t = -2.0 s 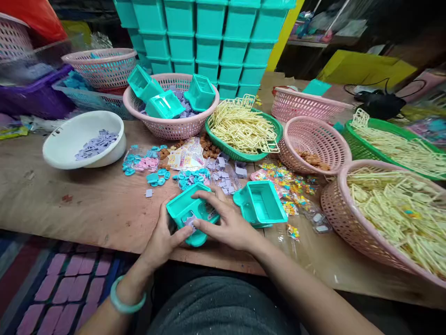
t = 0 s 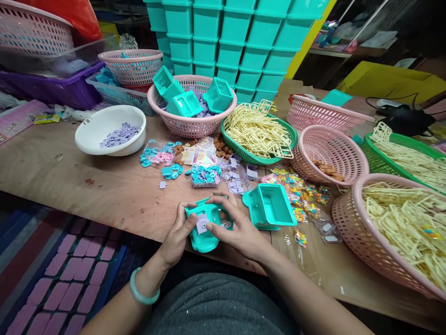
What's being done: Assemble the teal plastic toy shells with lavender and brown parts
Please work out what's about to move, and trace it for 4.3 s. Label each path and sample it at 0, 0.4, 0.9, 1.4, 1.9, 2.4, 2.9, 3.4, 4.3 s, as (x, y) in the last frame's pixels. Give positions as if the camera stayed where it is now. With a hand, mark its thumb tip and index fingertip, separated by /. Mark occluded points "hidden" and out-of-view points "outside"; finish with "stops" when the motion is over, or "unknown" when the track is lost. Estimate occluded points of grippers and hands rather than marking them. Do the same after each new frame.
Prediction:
teal toy shell: (207, 224) (206, 224) (208, 227) (217, 226) (202, 224) (200, 216) (205, 213) (209, 215) (215, 220)
lavender square cover piece: (202, 224) (200, 223) (200, 228) (211, 244) (195, 222) (192, 211) (210, 216) (216, 220) (215, 231)
small blue plastic piece: hidden hidden hidden hidden hidden hidden (223, 212) (224, 221) (216, 235)
left hand: (192, 211)/(194, 209) (201, 225)/(195, 202) (201, 229)/(193, 199) (207, 249)/(198, 201) (186, 211)/(187, 207) (183, 201)/(185, 202) (202, 210)/(190, 200) (209, 217)/(192, 203) (208, 221)/(202, 200)
right hand: (206, 226)/(205, 205) (203, 223)/(206, 204) (205, 232)/(216, 193) (217, 248)/(231, 208) (220, 197)/(216, 184) (214, 173)/(213, 178) (226, 218)/(225, 224) (226, 223)/(225, 229) (242, 221)/(239, 203)

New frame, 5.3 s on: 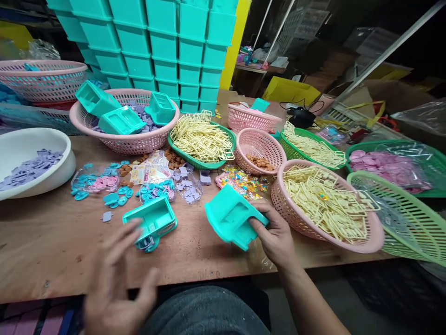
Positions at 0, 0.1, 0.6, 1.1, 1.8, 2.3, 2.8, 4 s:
teal toy shell: (234, 217) (221, 225) (210, 244) (217, 235) (199, 244) (201, 231) (206, 228) (211, 230)
small lavender insert: hidden hidden hidden hidden hidden (212, 201) (209, 226) (216, 233)
left hand: (165, 263)/(141, 221) (199, 285)/(170, 216) (216, 278)/(194, 216) (191, 221)/(206, 221) (186, 233)/(189, 221) (189, 226)/(191, 213) (200, 226)/(197, 218) (212, 235)/(200, 225)
right hand: (247, 219)/(245, 214) (239, 228)/(238, 226) (219, 258)/(208, 210) (252, 252)/(228, 199) (191, 191)/(188, 195) (210, 200)/(209, 204) (210, 226)/(211, 237) (218, 233)/(215, 240)

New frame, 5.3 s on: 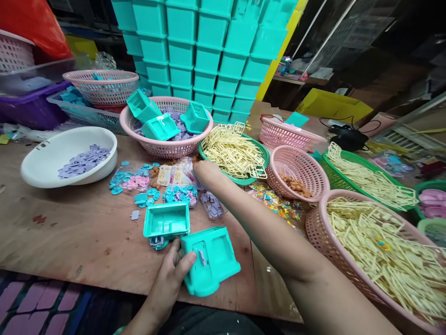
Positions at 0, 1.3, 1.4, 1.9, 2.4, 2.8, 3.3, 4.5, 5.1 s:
teal toy shell: (209, 260) (235, 253) (231, 251) (219, 259) (221, 259) (223, 259) stops
small lavender insert: (203, 258) (227, 245) (224, 244) (213, 253) (218, 254) (221, 254) stops
brown bear figure: hidden (249, 245) (246, 244) (234, 249) (238, 249) (240, 250) (242, 252) (244, 257) (243, 257)
clear plastic window cover: hidden hidden hidden (255, 252) (256, 256) (258, 256) (260, 258) (259, 257) (264, 264)
left hand: (196, 245)/(195, 232) (228, 234)/(223, 230) (226, 234)/(219, 226) (213, 240)/(205, 233) (217, 243)/(207, 232) (219, 244)/(208, 233) (224, 247)/(209, 235) (226, 242)/(209, 234) (224, 246)/(208, 236)
right hand: (194, 172)/(195, 170) (306, 244)/(298, 225) (307, 248)/(298, 228) (271, 258)/(262, 234) (263, 245)/(265, 256) (262, 249)/(267, 260) (264, 251)/(269, 264) (262, 252)/(255, 237) (259, 272)/(261, 230)

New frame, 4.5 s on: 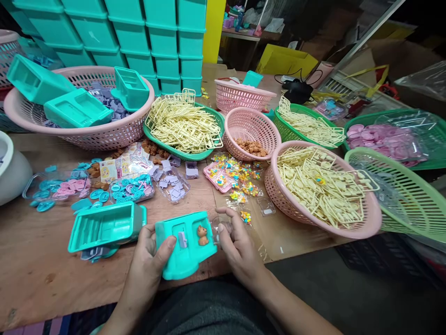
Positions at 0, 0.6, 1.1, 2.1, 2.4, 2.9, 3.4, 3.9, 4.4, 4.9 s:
teal toy shell: (185, 244) (184, 246) (183, 247) (174, 240) (170, 243) (169, 242) (167, 242) (178, 239) stops
small lavender insert: (183, 240) (181, 242) (177, 245) (164, 238) (160, 243) (159, 241) (158, 243) (178, 238) hidden hidden
brown bear figure: (202, 235) (202, 236) (198, 233) (187, 228) (182, 228) (182, 226) (181, 227) (192, 222) (195, 223) (197, 223)
clear plastic window cover: (219, 230) (218, 238) (199, 238) (187, 230) (184, 230) (183, 229) (181, 227) (195, 223) (197, 223) (199, 224)
lavender square cover piece: hidden hidden hidden hidden (208, 196) (209, 199) (194, 212) (211, 209) (183, 242) (182, 250)
left hand: (176, 230)/(167, 224) (174, 235)/(166, 227) (169, 236)/(164, 230) (152, 234)/(158, 223) (144, 238)/(149, 224) (144, 237)/(148, 221) (142, 241)/(148, 225) (159, 241)/(156, 221) (172, 243)/(162, 224) (175, 248)/(165, 226)
right hand: (220, 224)/(215, 212) (211, 248)/(213, 205) (192, 234)/(188, 212) (204, 202)/(196, 206) (205, 199)/(199, 187) (217, 204)/(215, 196) (204, 224)/(194, 220) (208, 218)/(213, 211) (184, 251)/(187, 254) (186, 261)/(186, 260)

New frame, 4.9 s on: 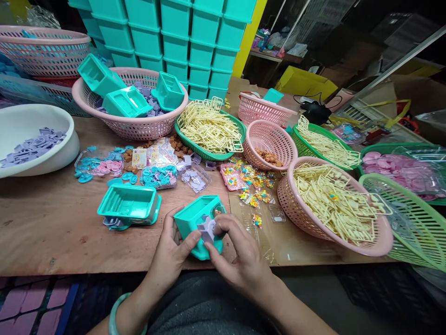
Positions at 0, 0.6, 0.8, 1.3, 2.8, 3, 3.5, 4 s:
teal toy shell: (200, 225) (202, 225) (201, 224) (202, 224) (201, 213) (202, 214) (204, 213) (211, 221)
lavender square cover piece: (207, 229) (212, 230) (209, 230) (210, 228) (200, 233) (201, 235) (205, 236) (211, 246)
left hand: (199, 228)/(186, 211) (204, 233)/(188, 211) (201, 231)/(187, 210) (200, 229)/(187, 209) (197, 238)/(181, 193) (197, 239)/(183, 195) (201, 241)/(184, 189) (205, 246)/(201, 205)
right hand: (209, 240)/(211, 236) (216, 238)/(217, 243) (212, 242)/(217, 238) (211, 241)/(209, 231) (207, 236)/(204, 216) (207, 238)/(204, 220) (209, 241)/(209, 213) (215, 242)/(215, 235)

